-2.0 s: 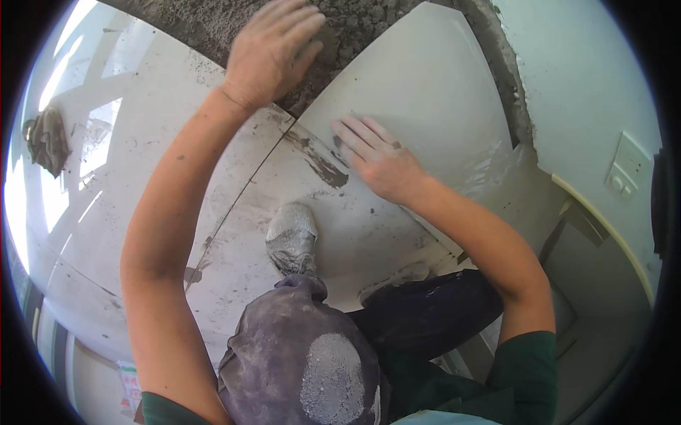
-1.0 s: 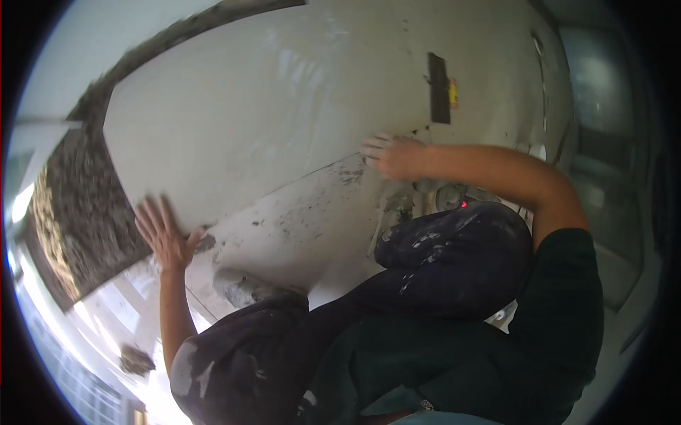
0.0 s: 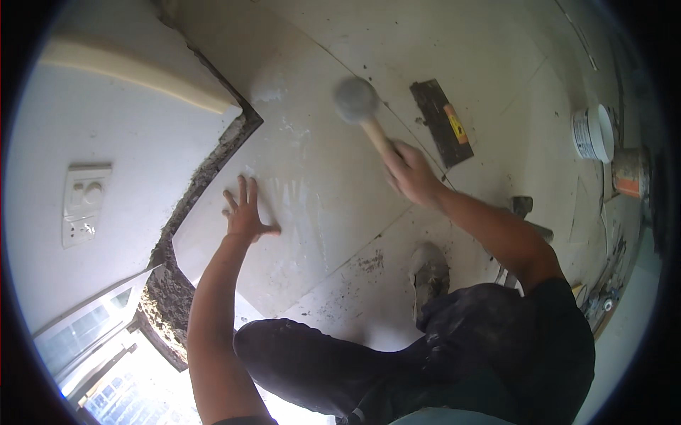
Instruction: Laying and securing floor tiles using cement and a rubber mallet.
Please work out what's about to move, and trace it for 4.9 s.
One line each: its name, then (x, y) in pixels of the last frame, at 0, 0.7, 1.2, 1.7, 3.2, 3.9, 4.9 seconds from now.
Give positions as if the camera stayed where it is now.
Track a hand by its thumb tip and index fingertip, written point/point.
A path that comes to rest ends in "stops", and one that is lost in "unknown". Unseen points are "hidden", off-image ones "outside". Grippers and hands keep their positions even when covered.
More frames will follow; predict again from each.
large notched cream floor tile: (303, 191) (303, 191) (303, 191) (303, 191) (306, 214) (292, 186) (293, 192)
rubber mallet with wooden handle: (367, 119) (303, 109) (327, 177) (325, 219) (356, 334) (364, 334) (364, 334)
left hand: (274, 236)/(250, 177) (274, 240)/(250, 181) (268, 235)/(251, 178) (271, 229)/(250, 177) (226, 307)/(223, 302) (218, 303)/(227, 299) (205, 311)/(220, 310)
right hand: (385, 153)/(385, 162) (316, 130)/(322, 141) (346, 203)/(349, 207) (360, 237)/(360, 234) (391, 302)/(380, 301) (371, 239)/(379, 229) (391, 204)/(386, 203)

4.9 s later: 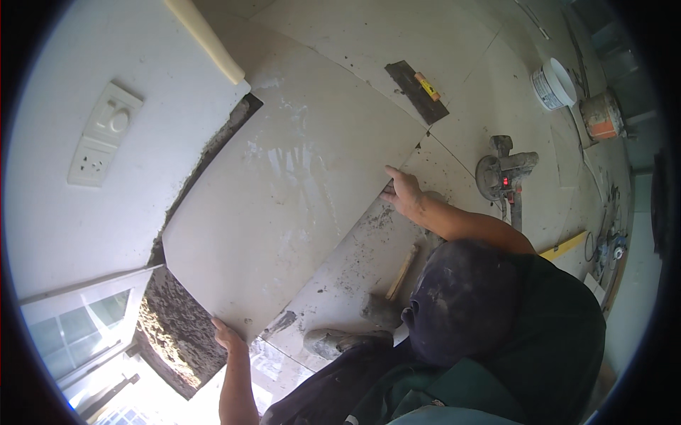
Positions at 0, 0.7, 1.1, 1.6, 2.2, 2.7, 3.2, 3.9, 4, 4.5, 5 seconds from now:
large notched cream floor tile: (293, 181) (296, 174) (307, 174) (308, 191) (309, 206) (305, 184) (296, 176) (331, 148) (342, 147) (438, 114) (462, 98)
flat trowel with orange-yellow handle: (419, 91) (419, 91) (419, 91) (419, 91) (377, 205) (381, 237) stops
left hand: (211, 314)/(227, 315) (216, 309)/(232, 314) (227, 316)/(241, 318) unknown
right hand: (387, 166)/(382, 170) (392, 161)/(386, 164) (399, 170)/(395, 173) (416, 144)/(426, 136) (414, 196)/(401, 183) (405, 121)/(417, 104) (382, 106)/(399, 114) (401, 66)/(411, 77) (416, 62)/(425, 75) (499, 57)/(501, 70) (541, 91)/(542, 101)

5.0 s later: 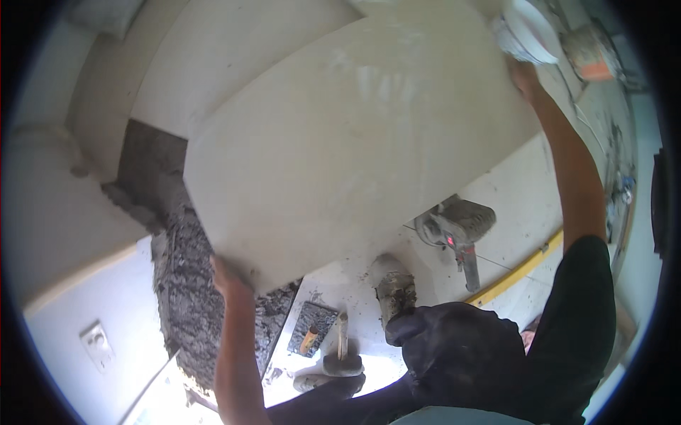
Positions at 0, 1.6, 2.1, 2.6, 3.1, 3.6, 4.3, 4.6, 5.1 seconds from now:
large notched cream floor tile: (367, 133) (381, 105) (336, 104) (349, 91) (296, 170) stops
flat trowel with orange-yellow handle: (312, 330) (312, 330) (312, 330) (312, 330) (312, 330) (309, 335) (209, 310) (222, 319) (215, 308)
left hand: (208, 256)/(223, 253) (252, 149)/(261, 165) (272, 147)/(277, 164) (299, 159)/(303, 145) (237, 390)/(230, 386) outside outside outside outside
right hand: (500, 51)/(505, 61) (487, 41)/(475, 33) (372, 178)/(339, 165) (388, 156)/(362, 143) (351, 290)/(325, 274) (324, 338)/(314, 326) (209, 322)/(224, 310) (216, 326)/(231, 318) (212, 315)/(222, 300)

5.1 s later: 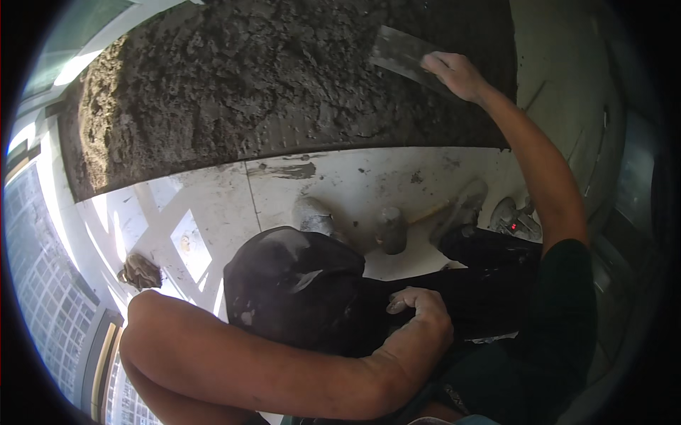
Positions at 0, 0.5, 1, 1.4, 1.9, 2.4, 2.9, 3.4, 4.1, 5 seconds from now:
flat trowel with orange-yellow handle: (418, 63) (355, 113) (370, 36) (288, 67) (506, 83) (515, 47) (514, 31) (516, 22) (495, 5) outside
left hand: (409, 322)/(404, 307) (409, 325)/(400, 308) (404, 330)/(396, 313) (396, 313)/(391, 307) (421, 302)/(422, 299) (482, 266)/(489, 248) unknown
right hand: (421, 61)/(422, 69) (328, 108)/(347, 109) (362, 27)/(377, 37) (264, 75)/(273, 75) (485, 71)/(484, 73) (496, 36)/(494, 40) (503, 22)/(494, 28) (509, 15)/(501, 21) outside outside

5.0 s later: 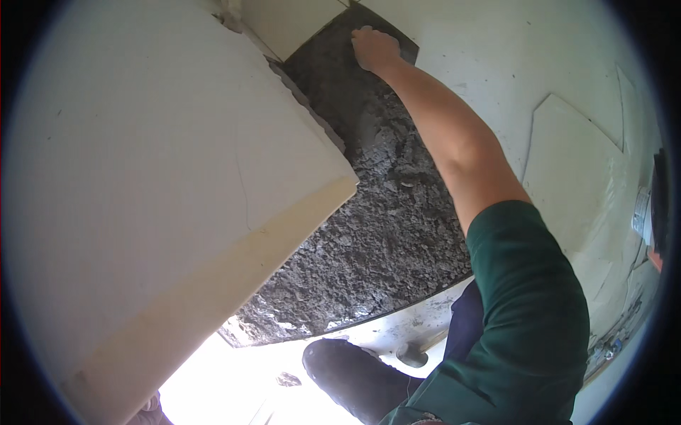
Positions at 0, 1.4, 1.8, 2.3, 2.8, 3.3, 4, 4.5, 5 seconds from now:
flat trowel with orange-yellow handle: (383, 34) (403, 124) (390, 122) (427, 186) (421, 218) (368, 247) (371, 232) (271, 294) (276, 275)
left hand: (122, 377)/(97, 357) (124, 388)/(101, 374) (119, 385)/(102, 373) unknown
right hand: (357, 43)/(361, 41) (402, 152)/(410, 143) (377, 159)/(382, 147) (410, 217)/(417, 209) (404, 241)/(414, 234) (347, 267)/(366, 258) (343, 232)/(353, 229) (267, 314)/(273, 306) (265, 290)/(278, 286)

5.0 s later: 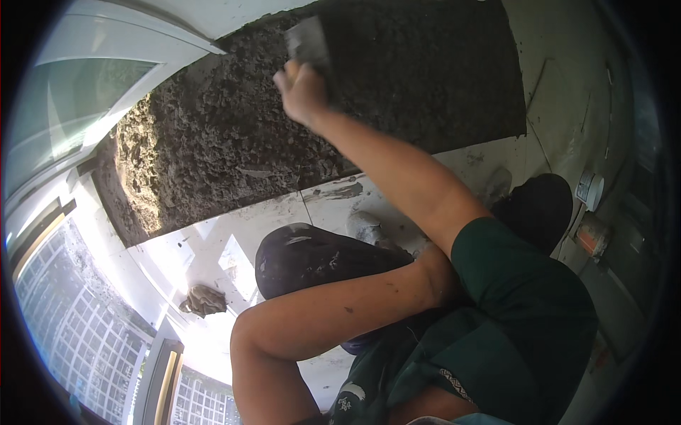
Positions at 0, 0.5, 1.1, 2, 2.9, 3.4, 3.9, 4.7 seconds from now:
flat trowel with orange-yellow handle: (309, 55) (395, 41) (359, 147) (317, 96) (489, 85) (505, 99) (512, 81) (515, 69)
left hand: (468, 283)/(472, 267) (456, 274)/(448, 269) (448, 274)/(444, 266) (444, 276)/(442, 267) (433, 266)/(432, 256) (445, 257)/(443, 250) (443, 256)/(437, 252) (444, 249)/(445, 247)
right hand: (272, 75)/(290, 81) (364, 31)/(374, 39) (372, 164)/(383, 148) (292, 111)/(303, 118) (476, 101)/(483, 97) (496, 107)/(502, 111) (502, 91)/(506, 93) (500, 63)/(505, 71)

